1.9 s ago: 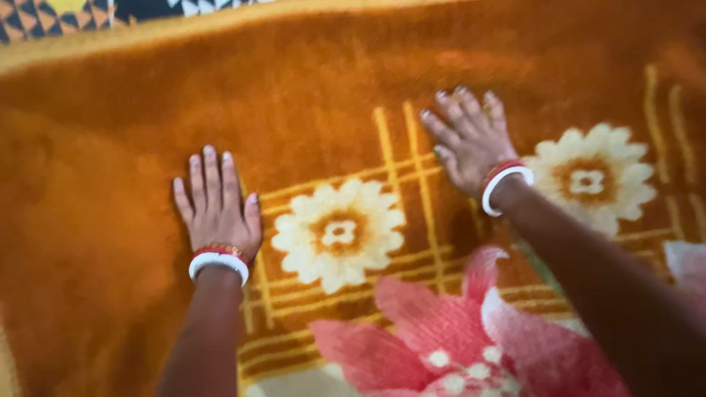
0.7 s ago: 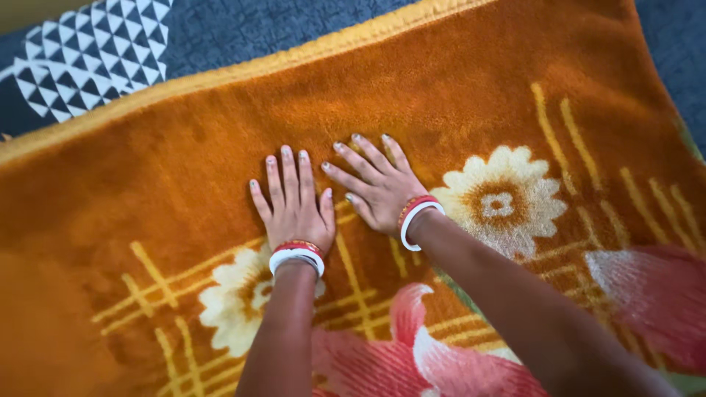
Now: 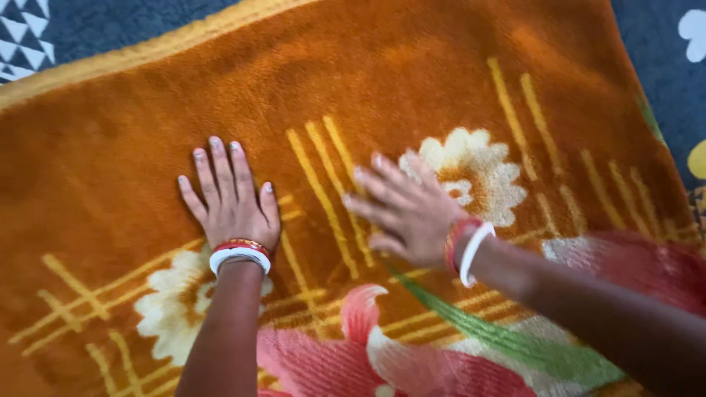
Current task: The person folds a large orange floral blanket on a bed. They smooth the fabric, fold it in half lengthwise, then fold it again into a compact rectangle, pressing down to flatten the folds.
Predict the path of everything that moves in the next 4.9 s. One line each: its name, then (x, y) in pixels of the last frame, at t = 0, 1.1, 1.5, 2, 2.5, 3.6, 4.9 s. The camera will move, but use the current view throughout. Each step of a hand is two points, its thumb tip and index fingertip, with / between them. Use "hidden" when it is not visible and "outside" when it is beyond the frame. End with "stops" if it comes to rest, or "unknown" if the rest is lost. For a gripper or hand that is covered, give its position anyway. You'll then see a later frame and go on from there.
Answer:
orange floral blanket: (342, 254) (371, 273) (381, 284) (348, 321) (309, 363) outside outside
left hand: (269, 187)/(234, 146) (267, 190)/(227, 147) (339, 204)/(297, 170) (328, 333)/(295, 293) outside/(153, 381) outside outside
right hand: (372, 224)/(357, 173) (568, 203)/(591, 158) (564, 203)/(588, 158) (569, 206)/(592, 163) (552, 221)/(575, 178) outside outside

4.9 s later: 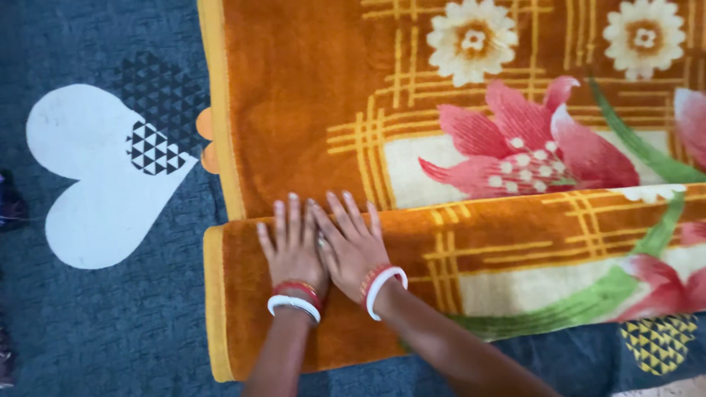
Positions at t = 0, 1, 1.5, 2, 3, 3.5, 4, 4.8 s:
orange floral blanket: (463, 165) (489, 180) (478, 192) (479, 200) (518, 185) (489, 194) (442, 206) (395, 191)
left hand: (320, 235)/(306, 202) (389, 280)/(377, 245) (313, 280)/(294, 246) (420, 251)/(405, 217) (509, 240)/(495, 207) (443, 250)/(428, 218) (288, 271)/(267, 242) (260, 269)/(225, 247)
right hand: (322, 242)/(319, 204) (405, 283)/(406, 245) (547, 254)/(561, 223) (450, 252)/(453, 217) (587, 217)/(588, 188) (533, 219)/(533, 189) (349, 242)/(354, 207) (274, 260)/(274, 216)

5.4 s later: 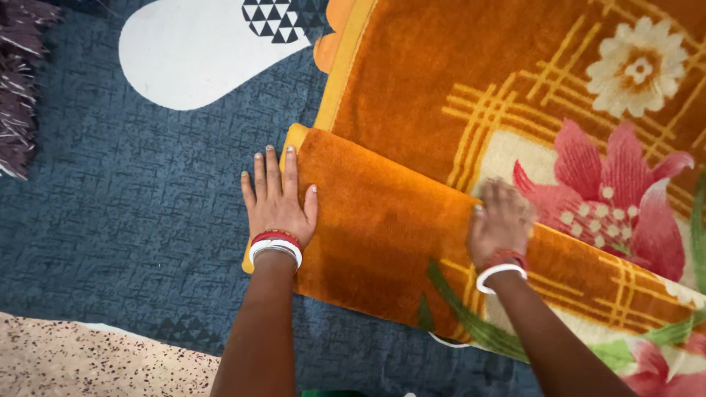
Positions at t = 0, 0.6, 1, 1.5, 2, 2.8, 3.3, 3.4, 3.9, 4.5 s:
orange floral blanket: (513, 182) (530, 179) (544, 189) (570, 198) (571, 211) (628, 230) (641, 232) (644, 233) (614, 229) (596, 238)
left hand: (312, 187)/(288, 148) (405, 184)/(402, 148) (405, 180)/(402, 145) (480, 242)/(483, 206) (522, 220)/(514, 188) (631, 285)/(640, 256) (631, 289)/(639, 259) (630, 292)/(640, 262) (585, 322)/(595, 290) (553, 327)/(555, 288)
right hand: (477, 209)/(487, 181) (419, 203)/(431, 170) (552, 243)/(572, 221) (499, 252)/(520, 221) (664, 294)/(684, 274) outside outside outside (660, 355)/(685, 335) (651, 371)/(684, 347)

